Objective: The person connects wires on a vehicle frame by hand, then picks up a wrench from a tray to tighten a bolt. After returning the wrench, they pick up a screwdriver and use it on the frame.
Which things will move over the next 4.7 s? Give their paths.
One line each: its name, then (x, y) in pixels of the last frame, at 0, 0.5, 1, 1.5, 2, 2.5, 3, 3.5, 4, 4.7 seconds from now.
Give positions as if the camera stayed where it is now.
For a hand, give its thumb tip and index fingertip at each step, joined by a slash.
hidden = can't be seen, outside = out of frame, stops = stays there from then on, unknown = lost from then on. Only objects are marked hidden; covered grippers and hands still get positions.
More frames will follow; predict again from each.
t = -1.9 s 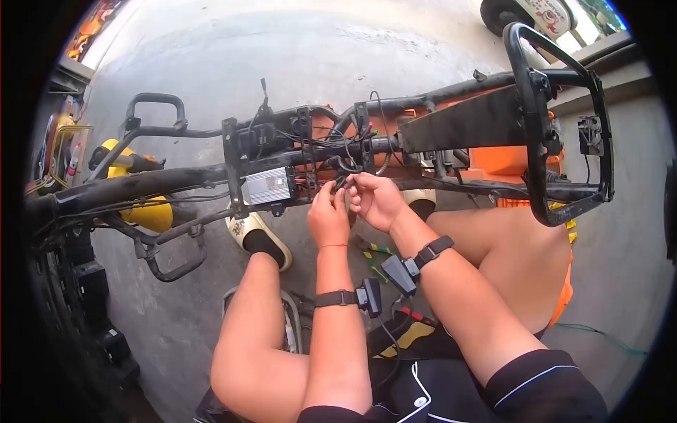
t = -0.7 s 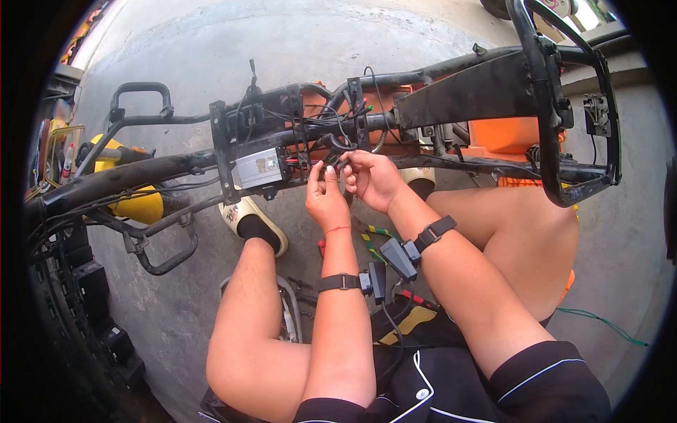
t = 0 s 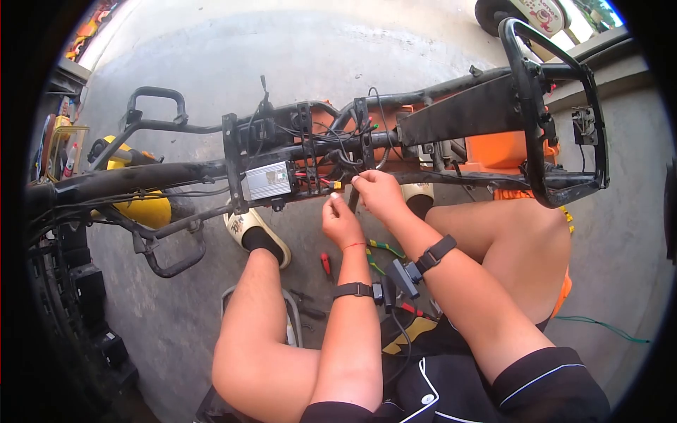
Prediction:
wire with yellow connector: (336, 185) (336, 184) (323, 189) (319, 192) (318, 191) (332, 184) (335, 187) (337, 192) hidden hidden
black cable with round plug: (354, 188) (355, 189) hidden hidden hidden hidden hidden hidden (337, 186) (332, 196)
left hand: (334, 190)/(331, 192) (329, 179)/(346, 183) (317, 184)/(330, 186) (311, 188)/(317, 199) (311, 187)/(318, 198) (327, 185)/(321, 189) (341, 187)/(330, 174) (340, 196)/(329, 179) (340, 189)/(330, 176) (335, 195)/(328, 183)
right hand: (355, 176)/(354, 183) (364, 173)/(372, 172) (331, 195)/(341, 194) (338, 185)/(349, 155) (337, 183)/(335, 168) (335, 180)/(333, 170) (343, 182)/(338, 168) (345, 178)/(339, 168) (345, 184)/(335, 172) (329, 175)/(330, 169)

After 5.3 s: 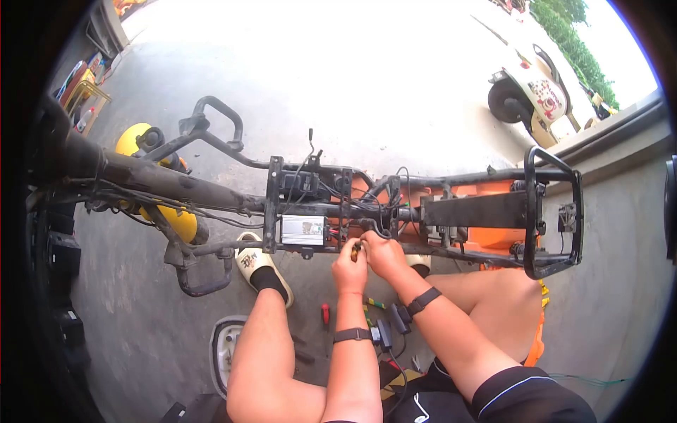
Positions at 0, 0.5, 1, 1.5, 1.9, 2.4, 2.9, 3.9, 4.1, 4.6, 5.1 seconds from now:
wire with yellow connector: (354, 255) (357, 252) (361, 248) stops
left hand: (362, 247)/(357, 240) (351, 237)/(346, 218) (354, 246)/(356, 237) (358, 244)/(356, 239) (358, 245)/(356, 240) (358, 243)/(356, 237) (358, 242)/(355, 238) stops
right hand: (364, 242)/(365, 240) (360, 252)/(367, 253) (357, 244)/(361, 238) (381, 246)/(387, 243) (378, 243)/(384, 243) (377, 238)/(372, 243) (379, 242)/(372, 245) (376, 251)/(387, 252) (378, 249)/(391, 250) (367, 247)/(366, 244) (375, 243)/(373, 243)

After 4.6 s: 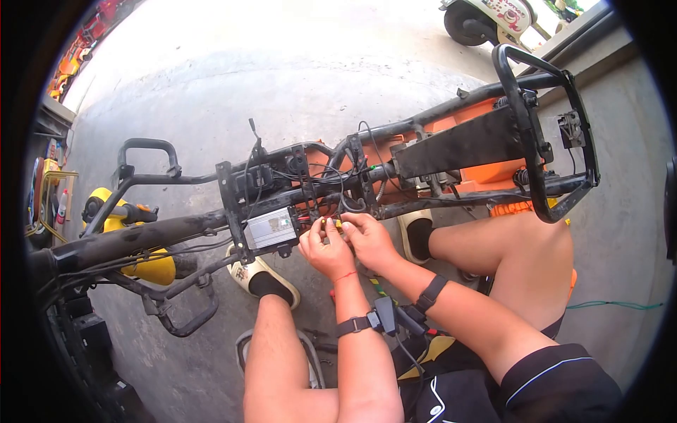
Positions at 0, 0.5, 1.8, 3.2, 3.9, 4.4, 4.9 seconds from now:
right hand: (343, 225)/(342, 221) (350, 218)/(350, 218) (339, 188)/(355, 186) (357, 159)/(366, 152) (348, 185)/(354, 166) (356, 187)/(355, 165) (363, 188)/(353, 176)

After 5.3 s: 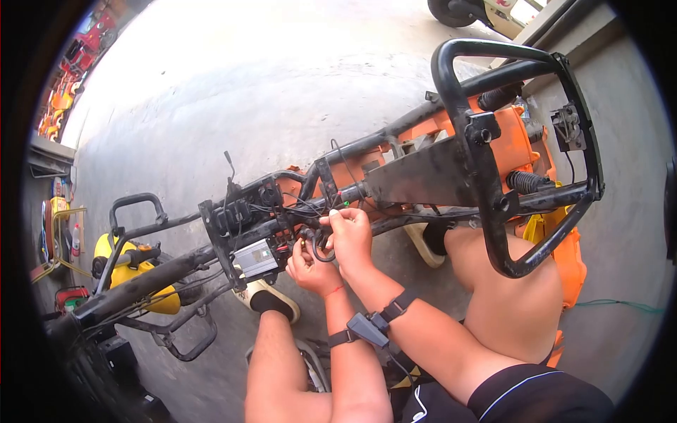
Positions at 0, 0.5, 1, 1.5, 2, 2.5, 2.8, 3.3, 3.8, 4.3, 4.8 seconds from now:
black wire with green connector: (345, 205) (337, 214) (329, 213) (323, 218) (318, 223) (315, 239) (324, 230) (337, 209) (319, 232) (337, 219) hidden
right hand: (333, 211)/(338, 208) (325, 213)/(333, 208) (317, 219)/(327, 208) (326, 226)/(328, 219) (319, 228)/(317, 219) (326, 240)/(315, 232) (327, 233)/(316, 226) (336, 205)/(334, 182) (324, 229)/(335, 231) (333, 203)/(335, 191) (319, 205)/(316, 199)

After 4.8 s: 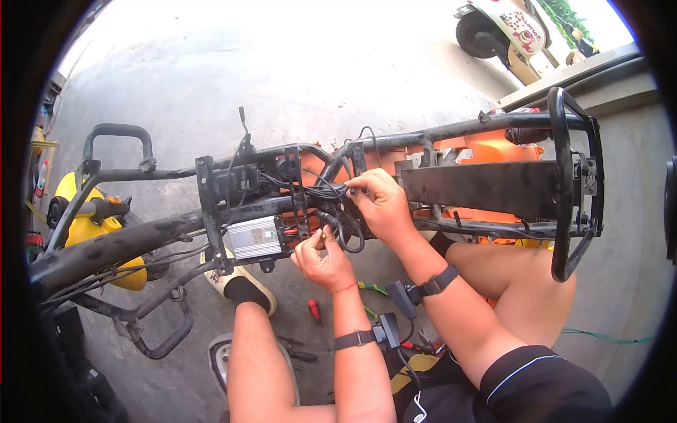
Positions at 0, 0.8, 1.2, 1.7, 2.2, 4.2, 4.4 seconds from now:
left hand: (328, 227)/(321, 233) (326, 226)/(320, 232) (324, 226)/(320, 232) (325, 226)/(322, 231) (326, 224)/(321, 231) outside (316, 247)/(322, 247)
right hand: (354, 191)/(352, 183) (351, 211)/(360, 201) (343, 199)/(343, 188) (336, 206)/(338, 195) (322, 195)/(326, 202) (332, 220)/(318, 204) (340, 217)/(344, 199)

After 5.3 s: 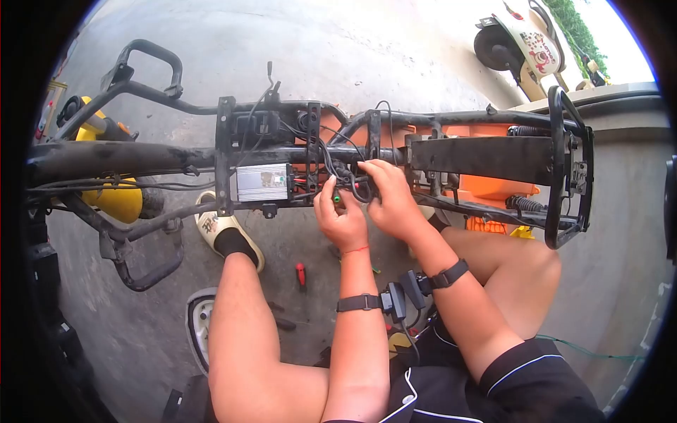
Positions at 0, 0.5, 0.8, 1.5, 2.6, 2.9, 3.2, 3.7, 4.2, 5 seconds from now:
black wire with green connector: (336, 198) (318, 204) (333, 202) (342, 194) (335, 160) (334, 152) (335, 152) (334, 153) (331, 148) (307, 165)
black wires with red and black connectors: hidden (342, 174) (348, 136) (360, 152) (358, 148) (352, 147) (353, 148) (351, 147) (350, 147) (357, 121)
left hand: (343, 190)/(333, 177) (328, 190)/(321, 184) (339, 188)/(331, 182) (350, 190)/(330, 167) (339, 153)/(334, 143) (336, 144)/(332, 136) (337, 146)/(331, 137) (336, 147)/(332, 138) (335, 145)/(331, 132) (314, 145)/(302, 135)
right hand: (378, 197)/(366, 168) (343, 184)/(345, 174) (346, 138)/(347, 145) (361, 155)/(356, 152) (353, 144)/(347, 131) (350, 141)/(343, 129) (352, 143)/(344, 131) (350, 143)/(341, 129) (349, 144)/(342, 128) (360, 131)/(356, 121)

